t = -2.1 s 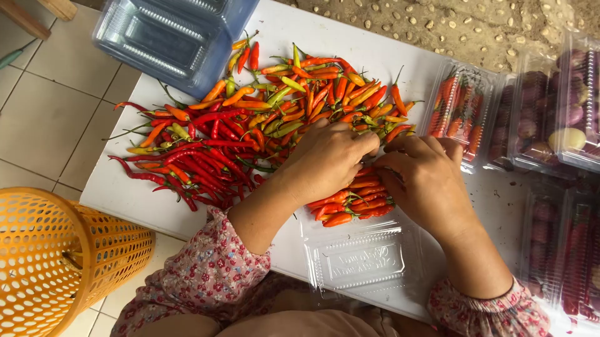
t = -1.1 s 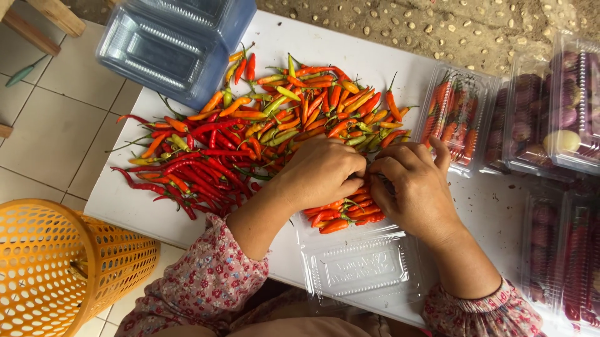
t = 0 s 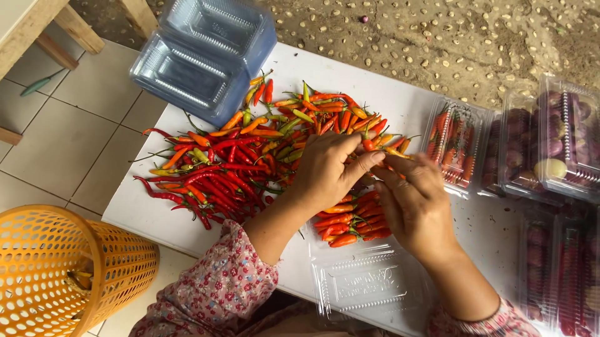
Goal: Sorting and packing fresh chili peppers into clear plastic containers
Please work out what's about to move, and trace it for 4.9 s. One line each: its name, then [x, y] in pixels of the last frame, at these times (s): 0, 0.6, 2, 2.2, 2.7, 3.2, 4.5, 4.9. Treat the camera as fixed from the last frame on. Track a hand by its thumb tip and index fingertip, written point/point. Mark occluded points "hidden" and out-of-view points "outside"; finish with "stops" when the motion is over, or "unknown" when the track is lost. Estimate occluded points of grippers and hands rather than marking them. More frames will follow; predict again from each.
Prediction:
orange chili pepper: hidden hidden [404, 162] [396, 165] [396, 176] [382, 172] stops
left hand: [378, 155]/[375, 139] [380, 172]/[396, 159] [391, 174]/[369, 168] [395, 181]/[386, 152] [383, 182]/[393, 167] [384, 176]/[386, 162] [393, 181]/[374, 175] [396, 186]/[380, 175]
right hand: [374, 184]/[373, 172] [384, 180]/[395, 164] [428, 163]/[419, 157] [420, 165]/[412, 158] [379, 181]/[399, 169] [396, 172]/[396, 170] [383, 181]/[386, 168] [382, 182]/[390, 172]

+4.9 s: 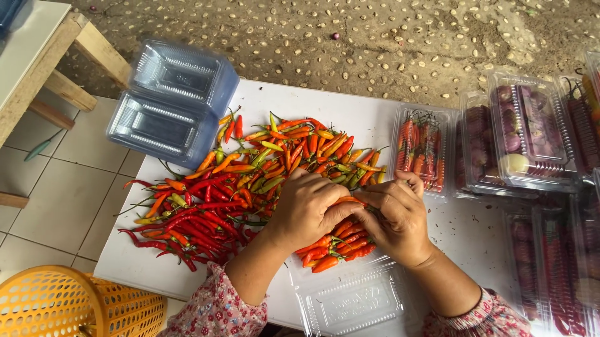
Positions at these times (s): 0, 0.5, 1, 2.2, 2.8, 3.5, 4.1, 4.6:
orange chili pepper: [348, 199] [349, 200] [344, 192] [353, 197] [342, 189] [337, 191] [343, 194] [355, 192]
left hand: [362, 209]/[349, 199] [349, 189]/[328, 197] [363, 203]/[352, 181] [356, 196]/[344, 192] [351, 192]/[339, 190] [349, 193]/[346, 187] [352, 197]/[354, 184] [356, 197]/[363, 179]
right hand: [351, 205]/[357, 195] [346, 207]/[352, 195] [355, 199]/[358, 188] [353, 203]/[359, 189] [357, 195]/[358, 181] [353, 197]/[354, 185] [356, 195]/[358, 186] [354, 199]/[365, 192]

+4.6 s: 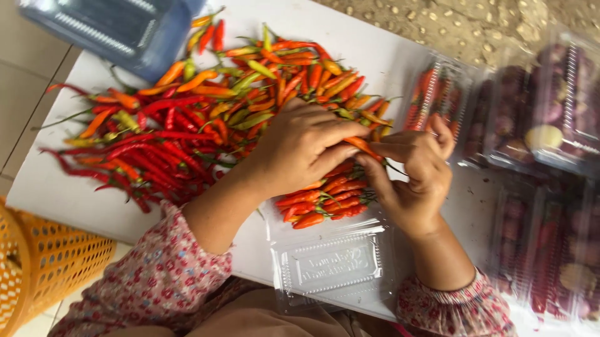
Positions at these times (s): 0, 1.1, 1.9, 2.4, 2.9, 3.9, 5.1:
orange chili pepper: [361, 146] [418, 143] [358, 166] [358, 162] [361, 170] [333, 172] [333, 172]
left hand: [356, 152]/[369, 131] [353, 147]/[361, 137] [355, 139]/[314, 148] [338, 167]/[338, 159] [337, 174]/[330, 171] [323, 100]/[323, 98] [296, 80]/[288, 91]
right hand: [356, 154]/[371, 148] [364, 154]/[377, 147] [348, 173]/[347, 165] [346, 172]/[345, 157] [352, 179]/[348, 166] [375, 134]/[373, 132] [374, 136]/[377, 133]

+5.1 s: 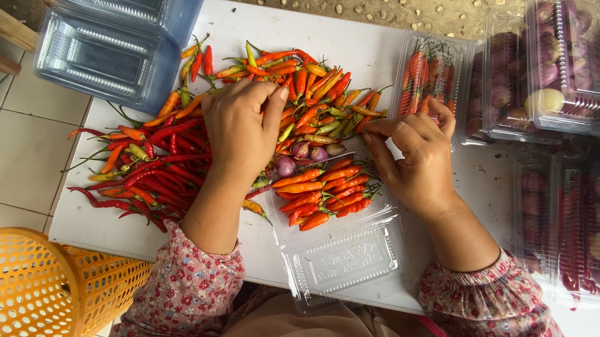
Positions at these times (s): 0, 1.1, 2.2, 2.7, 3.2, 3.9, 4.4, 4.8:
small orange chili pepper: hidden hidden [351, 138] [347, 137] [352, 140] [360, 126] [350, 142] [347, 133]
left hand: [282, 90]/[277, 102] [349, 163]/[358, 159] [342, 138]/[345, 132] [339, 130]/[324, 132] [349, 141]/[353, 134] [332, 118]/[304, 137] [353, 146]/[348, 138] [345, 135]/[342, 129]
right hand: [368, 132]/[369, 129] [350, 166]/[353, 140] [363, 143]/[362, 133] [372, 137]/[365, 136] [355, 146]/[355, 133] [370, 130]/[372, 121] [357, 145]/[359, 136] [364, 133]/[367, 131]

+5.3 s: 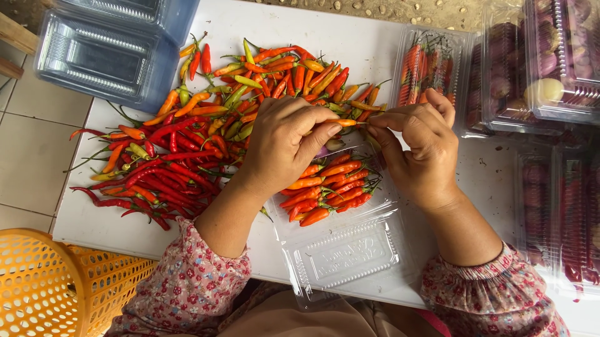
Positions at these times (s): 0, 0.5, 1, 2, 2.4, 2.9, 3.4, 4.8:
small orange chili pepper: [343, 122] hidden hidden [347, 158] [349, 153] [373, 137] [366, 141] [338, 168]
left hand: [336, 126]/[336, 121] [356, 148]/[352, 130] [356, 148]/[345, 141] [351, 137]/[340, 139] [351, 139]/[342, 139] [361, 158]/[340, 127] [360, 148]/[352, 139] [347, 131]/[334, 136]
right hand: [373, 123]/[374, 124] [363, 138]/[373, 137] [358, 147]/[370, 147] [376, 121]/[376, 119] [337, 168]/[347, 147] [358, 145]/[377, 135] [379, 142]/[366, 130] [347, 191]/[338, 182]

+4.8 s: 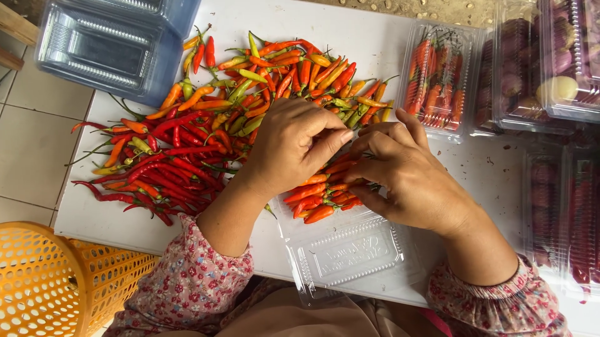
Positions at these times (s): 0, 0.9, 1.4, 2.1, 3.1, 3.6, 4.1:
orange chili pepper: hidden hidden hidden [308, 91] [353, 136] [357, 129] [356, 132]
left hand: [351, 130]/[338, 135] [277, 77]/[280, 66] [281, 117]/[284, 105] [284, 87]/[298, 79] [354, 136]/[342, 139] [350, 133]/[344, 125] [350, 134]/[348, 125]
right hand: [350, 191]/[341, 182] [365, 142]/[362, 132] [358, 148]/[355, 137] [363, 146]/[364, 130] [371, 144]/[367, 120] [371, 143]/[383, 113] [370, 143]/[378, 135]

